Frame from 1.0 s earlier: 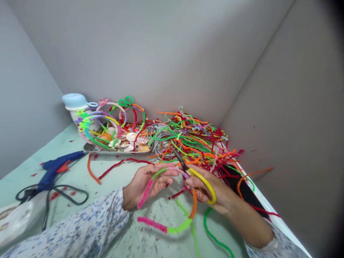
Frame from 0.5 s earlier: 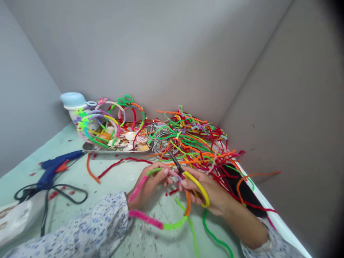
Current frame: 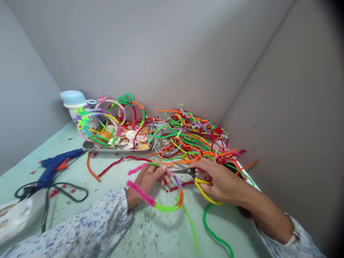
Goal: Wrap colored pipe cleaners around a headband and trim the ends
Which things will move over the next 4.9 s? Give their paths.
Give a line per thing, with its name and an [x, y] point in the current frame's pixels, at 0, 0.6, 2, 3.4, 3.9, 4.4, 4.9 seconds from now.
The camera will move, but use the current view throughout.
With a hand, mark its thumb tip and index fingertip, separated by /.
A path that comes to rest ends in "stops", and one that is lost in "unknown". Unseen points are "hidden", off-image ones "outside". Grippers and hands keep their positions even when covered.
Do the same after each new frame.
multicolored pipe-cleaner-wrapped headband: [178, 183] [176, 193] [173, 198] [173, 199] [174, 191] [180, 196] [181, 195]
yellow-handled scissors: [195, 176] [192, 184] [186, 188] [186, 189] [204, 170] [188, 181] [189, 178]
left hand: [170, 165]/[172, 174] [174, 170]/[172, 178] [177, 175]/[172, 180] [176, 176]/[172, 180] [176, 168]/[174, 182] [178, 175]/[177, 185] [177, 176]/[178, 181]
right hand: [202, 182]/[189, 168] [200, 183]/[187, 179] [188, 183]/[182, 183] [189, 185]/[185, 186] [191, 175]/[190, 161] [178, 188]/[177, 171] [182, 188]/[178, 171]

